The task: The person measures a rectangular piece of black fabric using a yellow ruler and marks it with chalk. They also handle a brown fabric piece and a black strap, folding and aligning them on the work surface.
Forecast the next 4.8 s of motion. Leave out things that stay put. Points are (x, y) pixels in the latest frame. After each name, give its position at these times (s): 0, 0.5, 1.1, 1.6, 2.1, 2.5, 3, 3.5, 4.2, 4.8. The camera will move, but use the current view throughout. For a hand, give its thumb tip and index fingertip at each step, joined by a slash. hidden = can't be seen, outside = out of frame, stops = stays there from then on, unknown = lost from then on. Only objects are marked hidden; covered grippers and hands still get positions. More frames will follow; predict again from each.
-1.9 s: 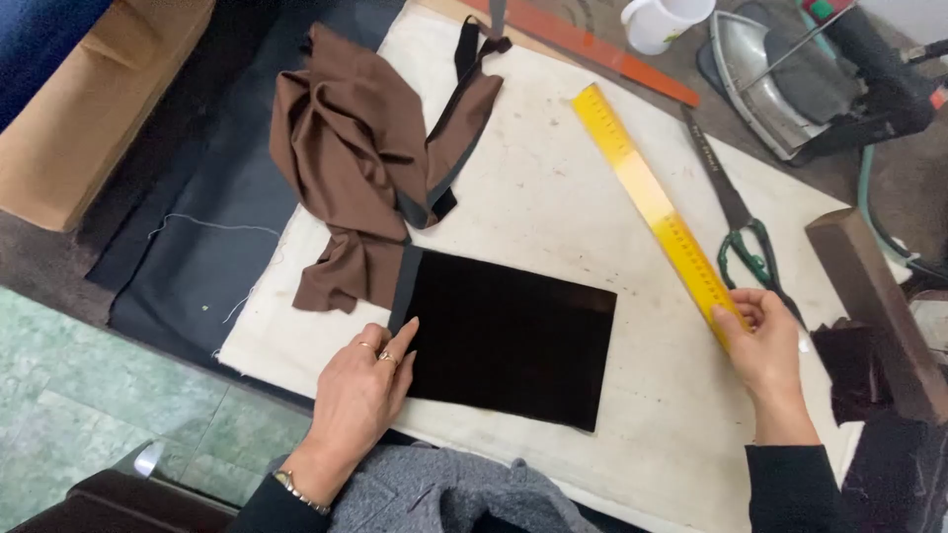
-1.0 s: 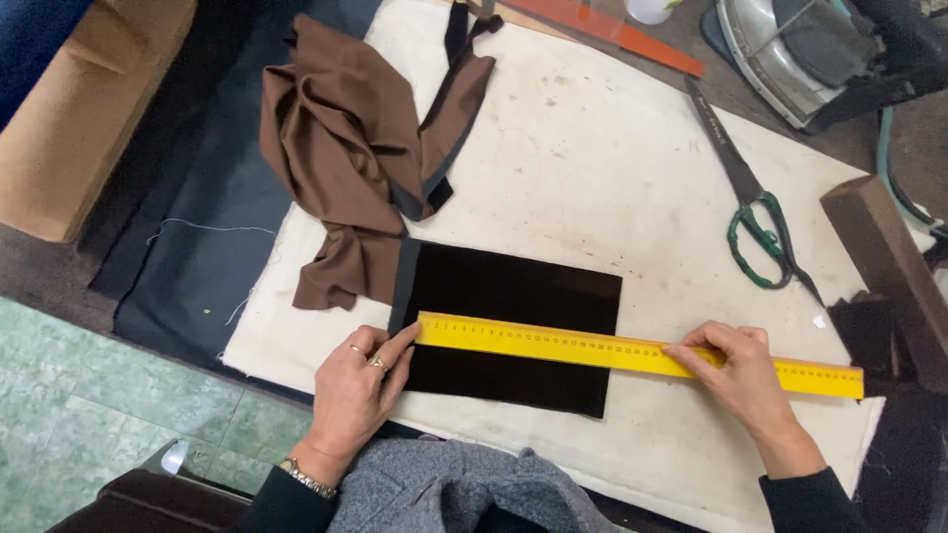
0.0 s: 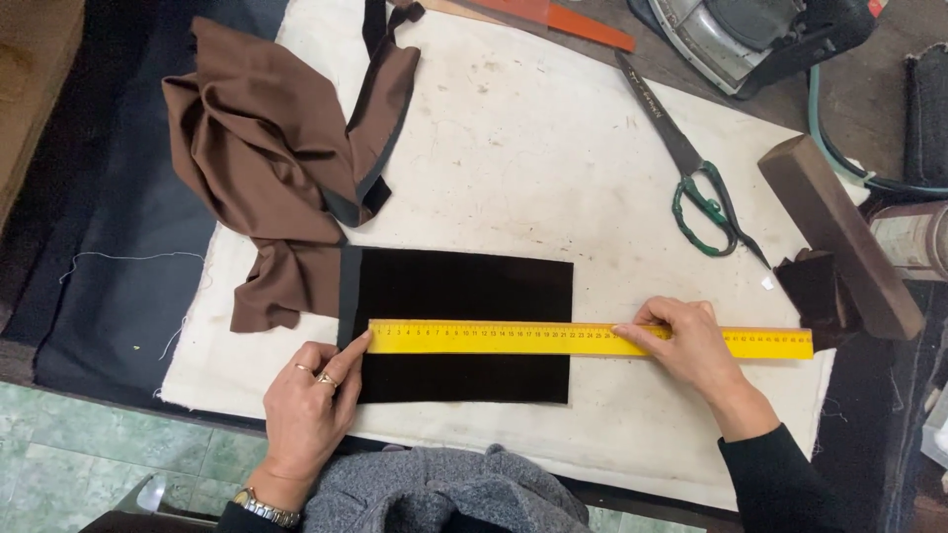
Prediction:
yellow ruler: (590, 339) (596, 340) (623, 284) (663, 254) stops
left hand: (353, 357)/(366, 330) (354, 358)/(367, 328) (324, 349)/(333, 328) (348, 369)/(341, 374) (344, 368)/(340, 375) (350, 303)/(336, 302) (365, 274)/(356, 287) (364, 270)/(354, 284) (308, 382)/(306, 388) (324, 394)/(317, 394)
right hand: (615, 331)/(638, 340) (621, 330)/(638, 343) (666, 297)/(663, 305) (661, 265)/(663, 258) (452, 327)/(439, 297) (470, 313)/(453, 296) (525, 316)/(507, 302) (525, 317)/(506, 305) (495, 329)/(478, 322) (375, 364)/(359, 344)

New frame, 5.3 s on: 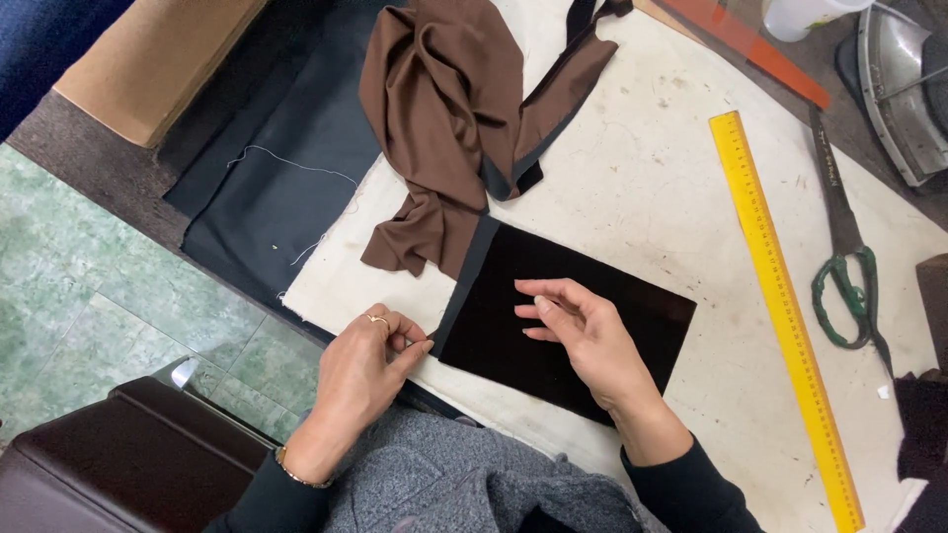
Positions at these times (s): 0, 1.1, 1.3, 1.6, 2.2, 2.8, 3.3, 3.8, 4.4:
left hand: (427, 350)/(418, 348) (447, 359)/(431, 366) (449, 355)/(425, 348) (513, 330)/(524, 291) (525, 310)/(540, 262) (525, 310)/(535, 265) (579, 347)/(581, 282) (568, 340)/(566, 274) (375, 281)/(381, 269)
right hand: (537, 301)/(520, 286) (527, 295)/(509, 283) (539, 299)/(520, 285) (580, 319)/(559, 302) (714, 357)/(696, 339) (654, 406)/(681, 359) (604, 345)/(641, 295) (590, 349)/(629, 297) (587, 351)/(627, 299)

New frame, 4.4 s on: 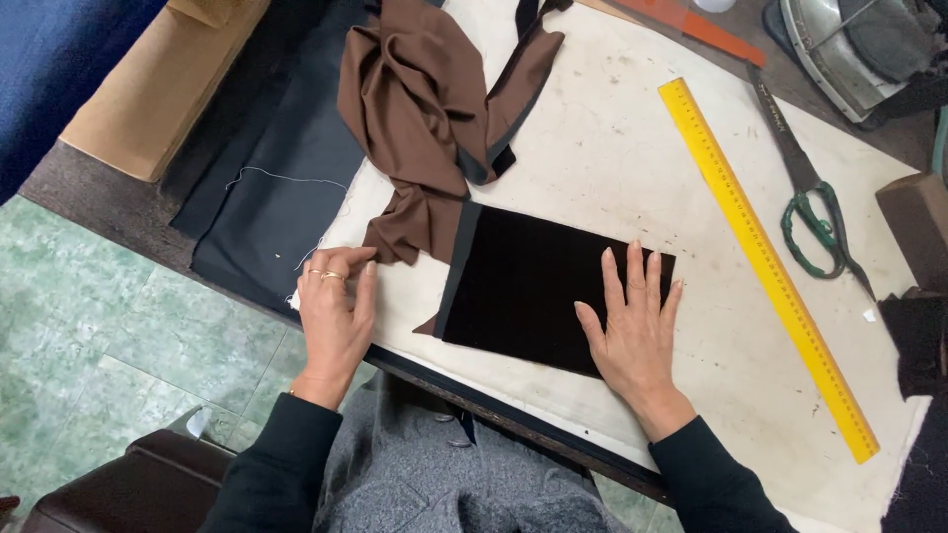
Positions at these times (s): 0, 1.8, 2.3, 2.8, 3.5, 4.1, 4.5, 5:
small white chalk: (870, 314) hidden hidden hidden (640, 301) stops
left hand: (370, 267)/(375, 255) (396, 318)/(386, 294) (397, 317)/(382, 290) (389, 321)/(381, 298) (452, 320)/(430, 319) (455, 320)/(446, 316) (446, 321)/(426, 306) (400, 321)/(401, 307)

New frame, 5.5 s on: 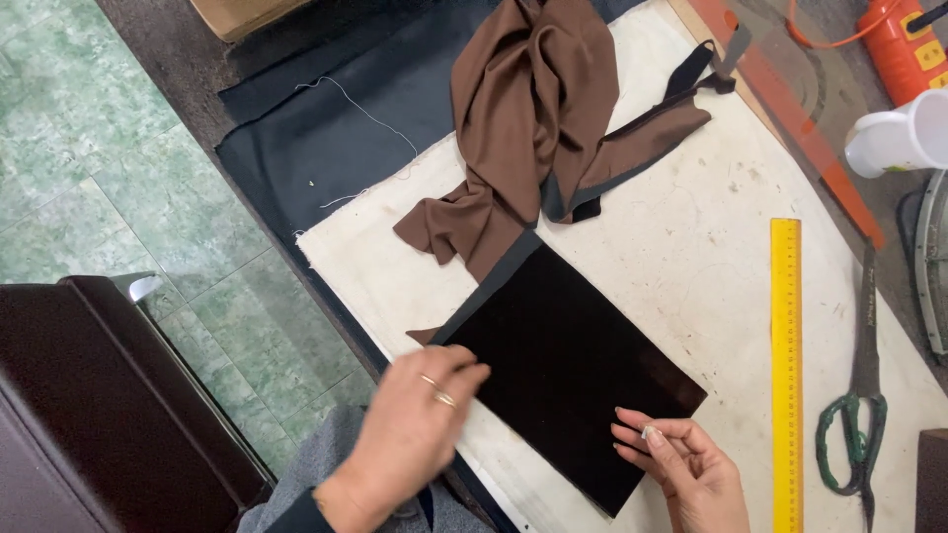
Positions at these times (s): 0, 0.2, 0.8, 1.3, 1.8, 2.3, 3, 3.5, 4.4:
black rectangular fabric: (566, 370) (566, 370) (566, 370) (566, 370) (566, 370) (576, 372) (581, 372) (619, 368) (616, 358)
brown fabric piece: (533, 121) (533, 121) (533, 121) (533, 121) (551, 103) (546, 98) (551, 99) (557, 98) (534, 128)
small white chalk: (649, 432) (650, 432) (655, 433) (677, 425) (764, 447) stops
left hand: (466, 384)/(481, 361) (493, 396)/(508, 368) (496, 394)/(521, 362) (525, 375)/(540, 338) (555, 250)/(566, 228) (552, 235)/(561, 213) (549, 253)/(548, 244) (596, 241)/(596, 220) (506, 120)/(495, 90)
right hand: (650, 434)/(640, 434) (652, 434)/(642, 433) (657, 434)/(648, 433) (683, 425)/(674, 425) (777, 450)/(784, 445) (721, 413)/(709, 411) (698, 403)/(713, 429) (734, 407)/(740, 415) (551, 311)/(597, 257)

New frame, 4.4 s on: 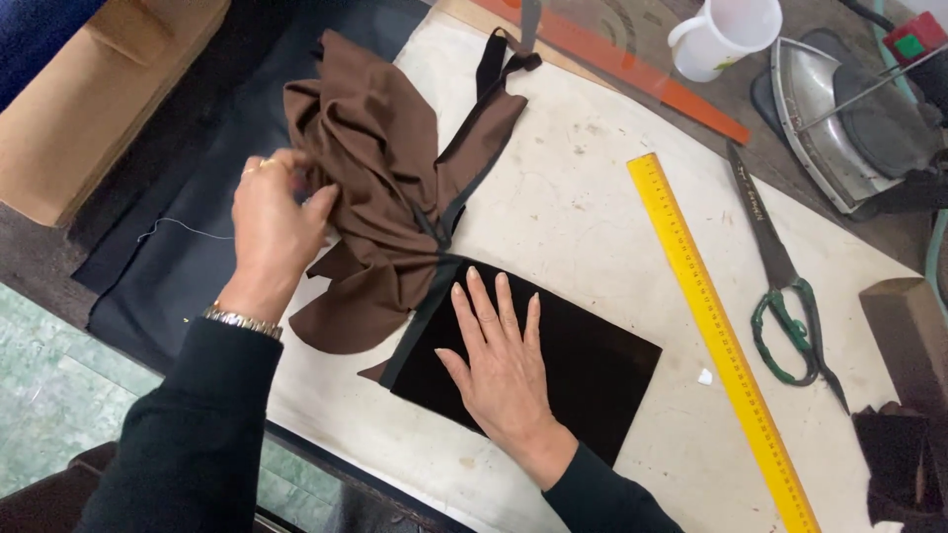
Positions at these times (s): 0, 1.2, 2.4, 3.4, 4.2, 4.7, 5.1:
brown fabric piece: (378, 178) (401, 174) (392, 187) (395, 183) (387, 177) (394, 172) (399, 168)
left hand: (332, 193)/(311, 171) (358, 234)/(335, 221) (325, 227)/(307, 224) (319, 253)/(293, 218) (377, 279)/(380, 262) stops
right hand: (439, 350)/(455, 287) (486, 259)/(488, 229) (584, 127)/(591, 131) (509, 201)/(497, 204) (473, 185)/(475, 175) (549, 127)/(552, 121) (509, 151)/(513, 136)

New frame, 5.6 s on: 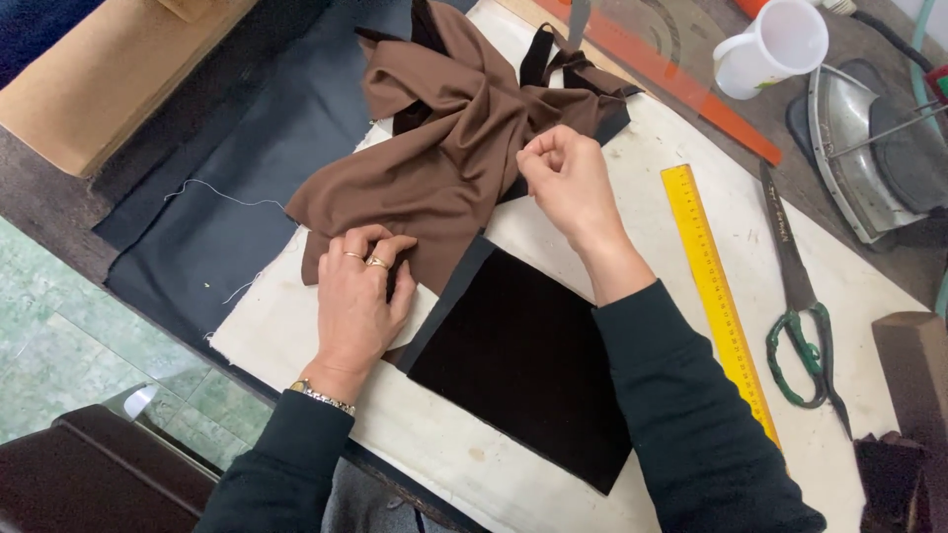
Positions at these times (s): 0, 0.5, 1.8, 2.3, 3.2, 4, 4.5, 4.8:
brown fabric piece: (432, 154) (440, 154) (441, 161) (437, 159) (448, 155) (458, 162) (446, 163) (448, 163)
left hand: (402, 267)/(410, 245) (402, 268)/(409, 246) (317, 260)/(312, 240) (329, 280)/(309, 275) (430, 202)/(430, 199) (419, 190)/(413, 179) (495, 287)/(470, 223) (494, 285)/(464, 222)
right hand: (520, 159)/(520, 163) (534, 180)/(540, 180) (597, 144)/(597, 123) (603, 156)/(606, 147) (580, 169)/(605, 156) (600, 219)/(612, 192) (504, 207)/(517, 202) (521, 206)/(531, 199)

